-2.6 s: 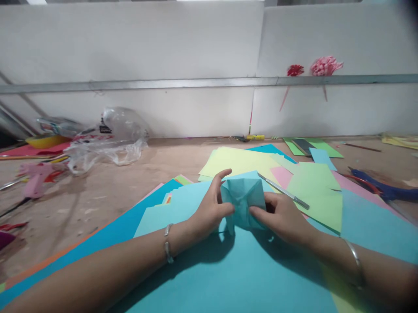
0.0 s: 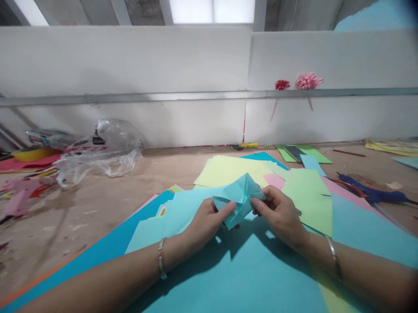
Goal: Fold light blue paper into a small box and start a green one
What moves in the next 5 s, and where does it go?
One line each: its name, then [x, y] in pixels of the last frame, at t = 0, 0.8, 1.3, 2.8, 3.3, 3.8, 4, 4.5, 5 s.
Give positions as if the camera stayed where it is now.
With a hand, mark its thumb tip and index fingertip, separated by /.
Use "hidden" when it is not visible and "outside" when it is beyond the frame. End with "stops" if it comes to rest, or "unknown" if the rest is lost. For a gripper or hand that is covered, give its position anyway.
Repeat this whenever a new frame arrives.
folded light blue origami paper: [238, 199] [240, 192] [241, 196] [241, 206] [235, 204] [239, 197] [239, 199] [237, 208] [234, 212]
left hand: [240, 201]/[236, 219] [242, 203]/[236, 207] [243, 206]/[237, 212] [229, 206]/[235, 200] [224, 202]/[230, 197] [233, 199]/[230, 196] [229, 199]/[230, 198] [230, 208]/[232, 207] [241, 216]/[247, 212]
right hand: [251, 199]/[258, 204] [254, 194]/[261, 202] [251, 196]/[252, 190] [252, 201]/[248, 198] [251, 207]/[243, 201] [253, 198]/[248, 196] [253, 198]/[249, 198] [248, 208]/[242, 204] [245, 213]/[238, 215]

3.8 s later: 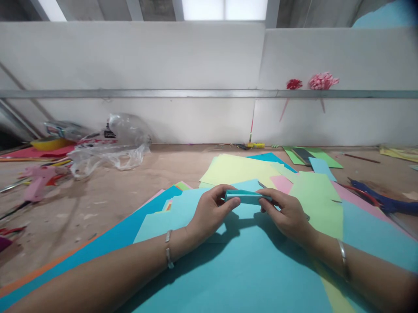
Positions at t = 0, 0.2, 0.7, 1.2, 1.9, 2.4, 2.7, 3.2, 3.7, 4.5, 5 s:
folded light blue origami paper: [247, 197] [247, 199] [244, 208] [242, 212] [247, 211] [248, 212] [249, 214] [250, 217] [252, 224] stops
left hand: [241, 199]/[237, 195] [237, 199]/[237, 197] [237, 208]/[239, 207] [249, 216]/[256, 214] [245, 217]/[253, 208] [244, 215]/[254, 207] [249, 220]/[256, 216] [252, 225]/[262, 218] [252, 231]/[262, 230] [250, 232]/[267, 228] [251, 230]/[266, 226]
right hand: [261, 199]/[255, 197] [261, 199]/[257, 199] [255, 209]/[249, 204] [253, 214]/[245, 215] [260, 219]/[257, 214] [260, 220]/[255, 225] [262, 219]/[254, 224] [258, 227]/[249, 229] [259, 228]/[254, 226] [259, 227]/[258, 225] [263, 223]/[262, 224]

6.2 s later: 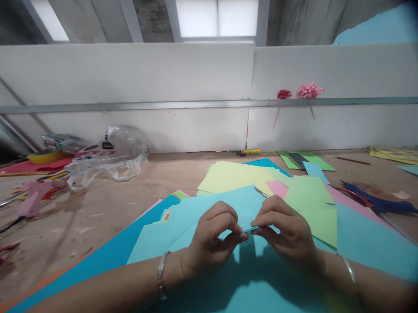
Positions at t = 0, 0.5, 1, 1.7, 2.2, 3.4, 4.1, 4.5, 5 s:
folded light blue origami paper: [250, 232] [248, 228] [237, 215] [242, 216] [244, 220] [245, 231] [243, 235] [245, 237] [248, 237]
left hand: [247, 232]/[239, 239] [250, 224]/[240, 229] [237, 196]/[240, 210] [234, 205]/[237, 206] [226, 219]/[235, 218] [235, 225]/[241, 222] [227, 233]/[241, 232] [221, 239]/[251, 232] [242, 242]/[239, 239]
right hand: [256, 227]/[253, 228] [258, 215]/[259, 223] [257, 206]/[254, 212] [258, 204]/[257, 211] [256, 207]/[259, 216] [256, 219]/[260, 227] [254, 225]/[253, 229] [254, 225]/[256, 231] [255, 225]/[259, 232]

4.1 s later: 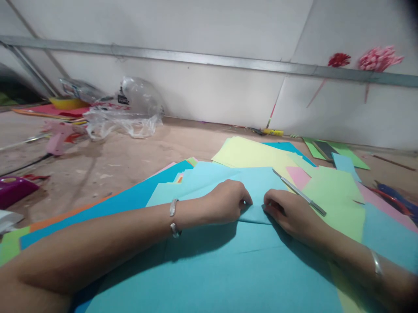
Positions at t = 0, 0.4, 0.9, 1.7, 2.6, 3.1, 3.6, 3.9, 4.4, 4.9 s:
folded light blue origami paper: [256, 213] [258, 215] [262, 216] [249, 211] [250, 215] [251, 213] [262, 197] [263, 195] [264, 208] [261, 197]
left hand: [240, 207]/[254, 210] [233, 211]/[264, 212] [254, 218]/[251, 216] [272, 279]/[261, 229] [258, 241]/[263, 223] [253, 239]/[254, 220] [246, 195]/[250, 196] [246, 188]/[251, 193] [253, 200]/[258, 207] [243, 190]/[248, 195]
right hand: [269, 206]/[268, 209] [270, 205]/[271, 212] [271, 206]/[274, 213] [269, 210]/[272, 219] unknown

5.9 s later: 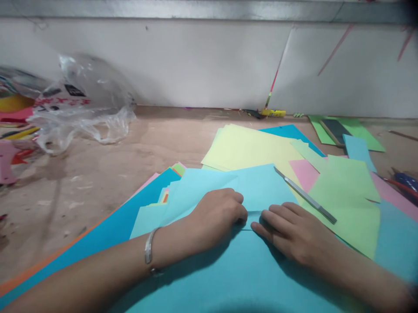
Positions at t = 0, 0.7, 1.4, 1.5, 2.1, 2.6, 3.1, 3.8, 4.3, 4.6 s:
folded light blue origami paper: [254, 220] [260, 220] [255, 221] [254, 222] [257, 222] [257, 221] [253, 221] [259, 243] [248, 210] [246, 213]
left hand: [231, 218]/[237, 228] [239, 224]/[248, 233] [209, 237]/[237, 239] [203, 239]/[236, 240] [198, 227]/[226, 237] [213, 245]/[239, 243] [241, 219]/[252, 216] [262, 229]/[251, 211] [231, 200]/[228, 173] [224, 204]/[233, 176]
right hand: [265, 231]/[259, 228] [292, 243]/[287, 250] [293, 237]/[285, 248] [292, 237]/[285, 248] [286, 235]/[291, 252] [286, 236]/[294, 254] [276, 218]/[265, 209] [280, 233]/[279, 244] [276, 220]/[262, 215] [273, 225]/[260, 224]

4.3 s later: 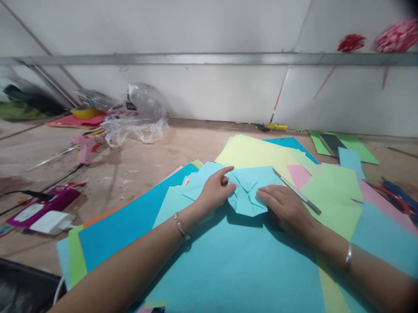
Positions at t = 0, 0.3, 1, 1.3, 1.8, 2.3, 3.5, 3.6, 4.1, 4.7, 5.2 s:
folded light blue origami paper: [247, 195] [246, 197] [254, 216] [256, 220] [262, 219] [258, 225] [257, 215] [254, 214] [256, 208] [260, 207] [253, 208]
left hand: [235, 186]/[234, 168] [230, 189]/[238, 171] [246, 214]/[245, 216] [250, 218]/[246, 225] [249, 224]/[248, 224] [243, 215]/[247, 224] [238, 220]/[235, 229] [237, 218]/[234, 227] [245, 216]/[238, 210] [249, 221]/[236, 209] [249, 220]/[236, 208]
right hand: [267, 201]/[257, 198] [265, 206]/[256, 206] [259, 212]/[265, 213] [262, 211]/[267, 217] [280, 196]/[279, 200] [271, 204]/[267, 211] [264, 219]/[263, 214] [263, 216]/[264, 215] [266, 211]/[269, 208] [280, 209]/[287, 210] [261, 223]/[255, 226]

